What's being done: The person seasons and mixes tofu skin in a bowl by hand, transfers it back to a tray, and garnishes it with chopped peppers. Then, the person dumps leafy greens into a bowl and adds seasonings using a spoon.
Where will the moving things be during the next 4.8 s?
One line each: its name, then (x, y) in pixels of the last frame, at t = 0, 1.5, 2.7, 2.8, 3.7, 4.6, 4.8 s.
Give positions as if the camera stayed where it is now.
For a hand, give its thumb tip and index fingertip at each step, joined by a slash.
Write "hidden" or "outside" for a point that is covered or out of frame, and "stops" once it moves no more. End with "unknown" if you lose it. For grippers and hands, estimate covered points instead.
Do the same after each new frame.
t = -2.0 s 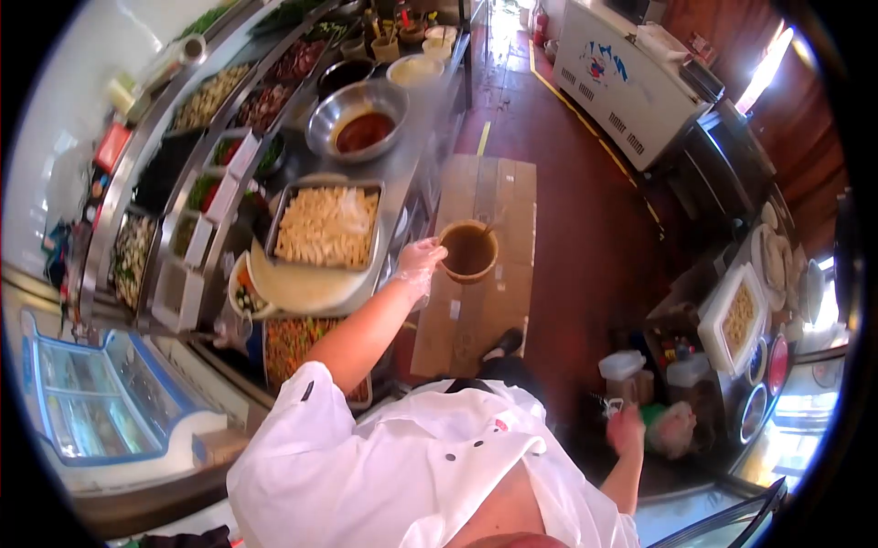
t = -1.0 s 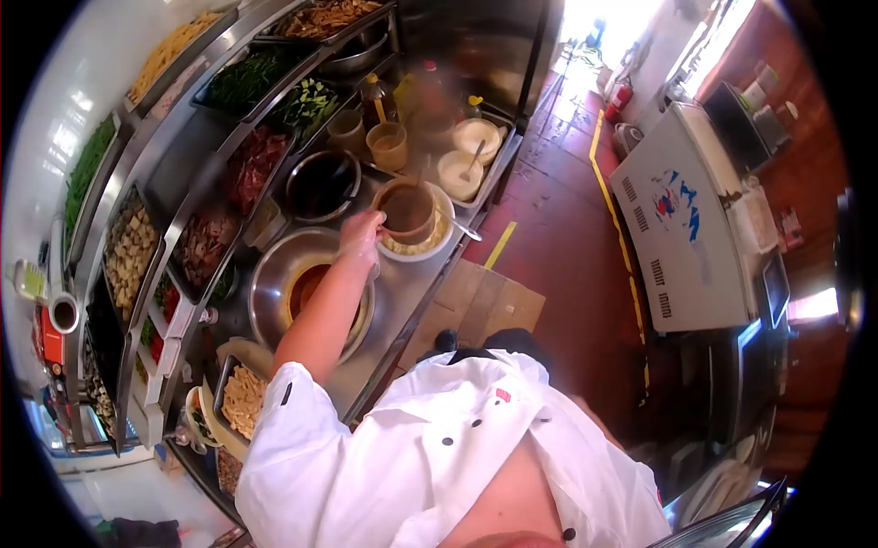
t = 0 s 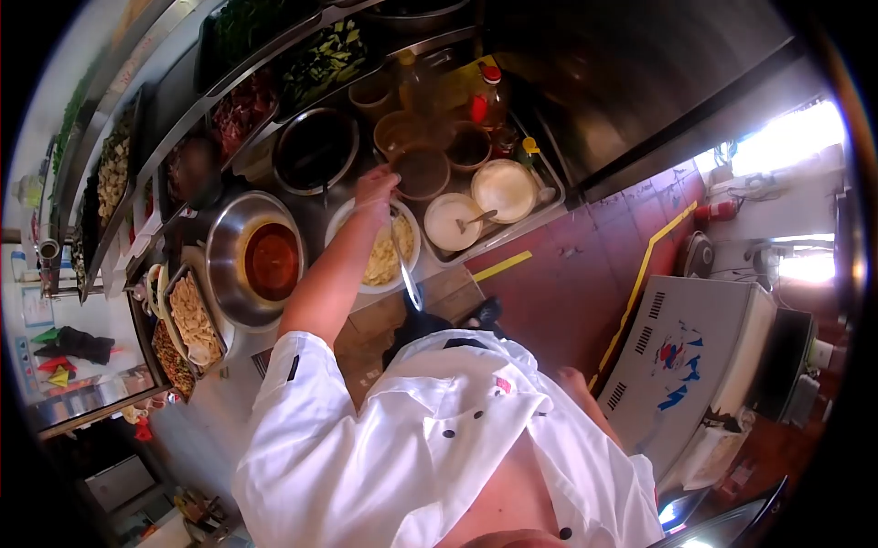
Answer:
plastic tub of brown sauce: (420, 173) (341, 192) (241, 212) (239, 214) (245, 263) (423, 169) (417, 167)
left hand: (397, 176)/(396, 168) (302, 191)/(283, 196) (211, 205)/(206, 205) (209, 208)/(203, 208) (225, 274)/(219, 283) (398, 168)/(397, 166) (396, 166)/(400, 157)
right hand: (558, 373)/(559, 371) (501, 379)/(502, 379) (495, 372)/(496, 370) (496, 371)/(496, 370) (524, 307)/(521, 312) (518, 412)/(519, 414) (495, 430)/(492, 430)

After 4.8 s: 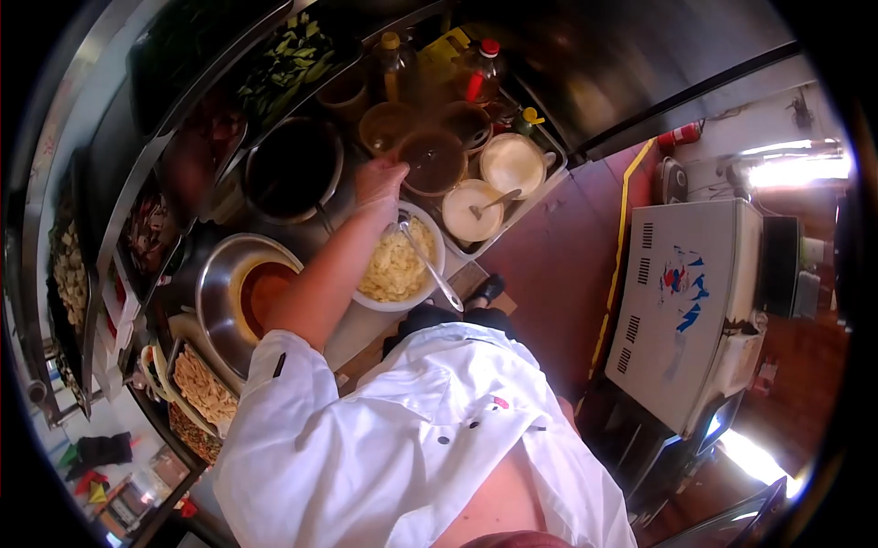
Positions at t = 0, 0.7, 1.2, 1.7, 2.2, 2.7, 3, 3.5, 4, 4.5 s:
clear plastic glove: hidden hidden hidden hidden (226, 435) (213, 428) (208, 419) (206, 420) (208, 423) (206, 429)
left hand: (409, 166)/(409, 155) (408, 174)/(407, 172) (395, 186)/(393, 189) (270, 405)/(274, 403) (223, 444)/(210, 441) (203, 437)/(198, 439) (205, 436)/(199, 437) (204, 436)/(200, 438) (207, 443)/(203, 442) (214, 451)/(211, 450)
right hand: (550, 398)/(546, 399) (541, 406)/(537, 408) (542, 404)/(537, 405) (549, 322)/(544, 328) (350, 389)/(349, 384) (206, 432)/(217, 444) (206, 428)/(210, 431) (198, 419)/(196, 420) (203, 426)/(199, 425) (201, 438)/(196, 433)

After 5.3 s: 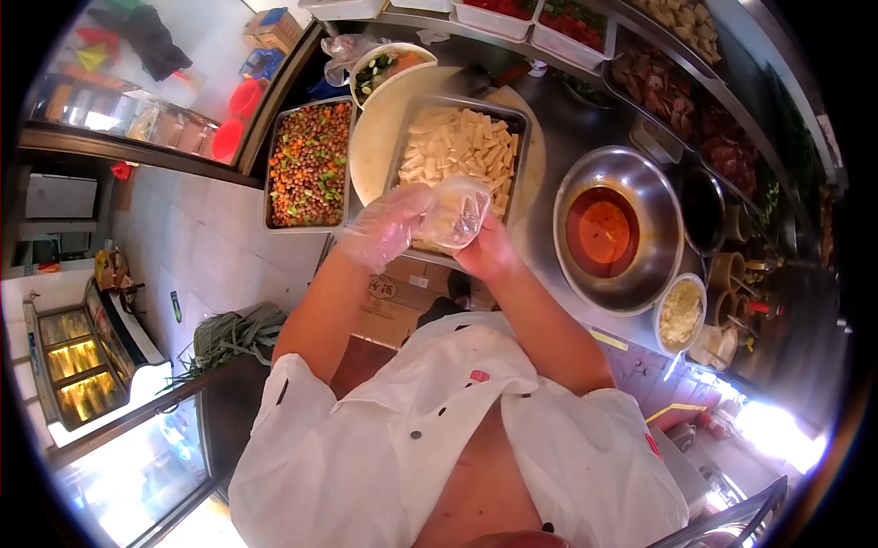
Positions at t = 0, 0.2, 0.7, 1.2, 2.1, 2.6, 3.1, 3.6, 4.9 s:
clear plastic glove: (454, 212) (459, 213) (462, 226) (463, 217) (457, 234) (471, 188) (476, 185) stops
left hand: (422, 198)/(431, 194) (434, 201)/(439, 196) (457, 186)/(459, 187) (446, 201)/(442, 186) (476, 200)/(475, 195) (463, 216)/(456, 198) (456, 209)/(454, 205) (465, 206)/(463, 200) (470, 220)/(469, 212)
right hand: (471, 196)/(448, 190) (479, 196)/(453, 190) (480, 210)/(450, 211) (489, 190)/(466, 187) (494, 221)/(446, 216) (481, 179)/(465, 178) (487, 176)/(481, 169) (480, 188)/(475, 177) (483, 184)/(469, 173)

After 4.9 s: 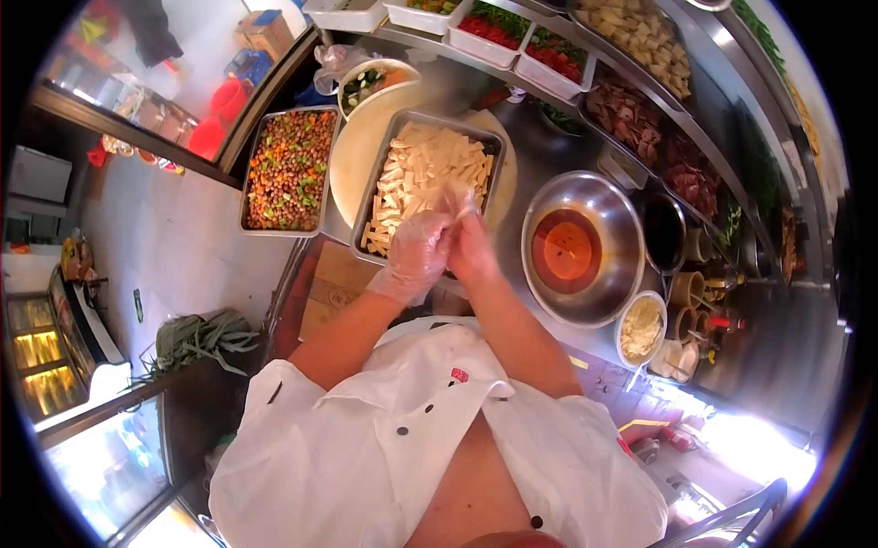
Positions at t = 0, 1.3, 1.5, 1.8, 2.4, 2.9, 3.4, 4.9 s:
clear plastic glove: (457, 203) (457, 198) (460, 204) (457, 208) (447, 208) (433, 217) (442, 230) (462, 186)
left hand: (450, 230)/(450, 221) (442, 227)/(442, 219) (447, 233)/(445, 224) (447, 231)/(444, 224) (431, 228)/(426, 222) (414, 206)/(421, 189) (427, 221)/(429, 211) (458, 228)/(458, 219)
right hand: (463, 197)/(450, 187) (461, 198)/(442, 194) (467, 193)/(454, 190) (467, 196)/(442, 185) (458, 203)/(441, 190) (429, 220)/(419, 205) (442, 236)/(430, 214) (466, 201)/(460, 193)

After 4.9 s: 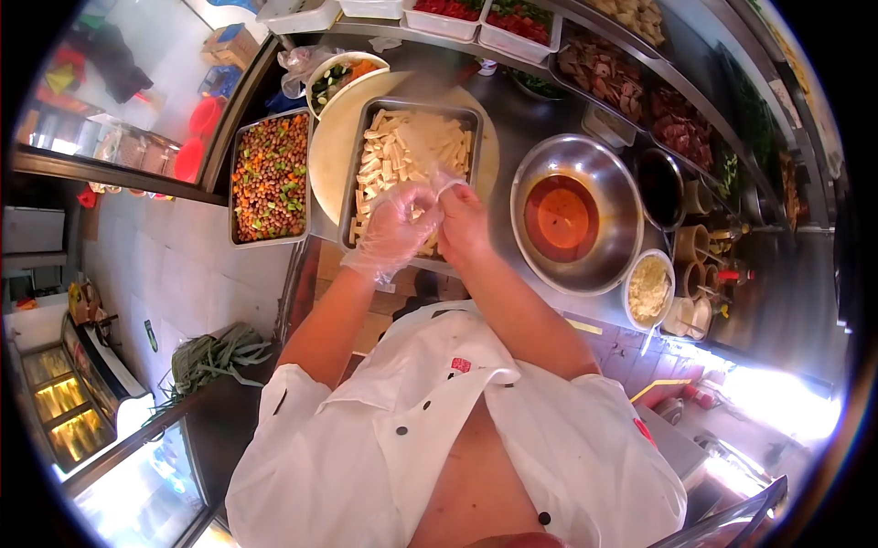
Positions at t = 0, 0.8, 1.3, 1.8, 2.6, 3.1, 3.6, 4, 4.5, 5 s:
clear plastic glove: (434, 167) (414, 183) (397, 178) (399, 181) (418, 173) (423, 181) (432, 170) (443, 175) stops
left hand: (436, 211)/(433, 202) (388, 150)/(394, 153) (364, 153)/(363, 149) (351, 159)/(352, 162) (427, 204)/(412, 191) (429, 211)/(429, 206) (435, 210)/(431, 198) (440, 210)/(435, 204) (448, 221)/(444, 218) (456, 218)/(452, 218)
right hand: (441, 182)/(435, 174) (439, 202)/(421, 192) (415, 208)/(428, 184) (450, 171)/(435, 171) (453, 177)/(436, 164) (443, 174)/(430, 172) (452, 170)/(417, 167) (459, 166)/(442, 158) (448, 161)/(444, 150) (452, 145)/(427, 147)

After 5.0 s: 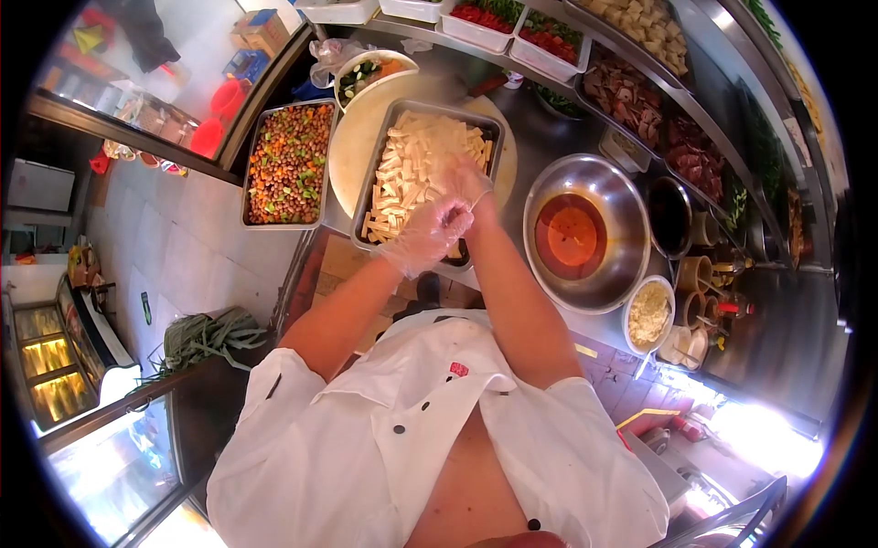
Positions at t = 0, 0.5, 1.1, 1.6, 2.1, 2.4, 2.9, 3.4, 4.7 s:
left hand: (473, 221)/(468, 221) (479, 222)/(479, 222) (487, 230)/(485, 228) (495, 244)/(498, 240) (571, 298)/(587, 284) (622, 317)/(622, 305) (616, 303)/(607, 297) (550, 273)/(543, 273) (538, 280)/(536, 268)
right hand: (474, 151)/(449, 151) (507, 141)/(470, 127) (515, 143)/(480, 125) (553, 166)/(513, 153) (660, 282)/(604, 270) (693, 319)/(665, 314) (693, 301)/(677, 302) (688, 332)/(677, 315) (683, 370)/(678, 355)

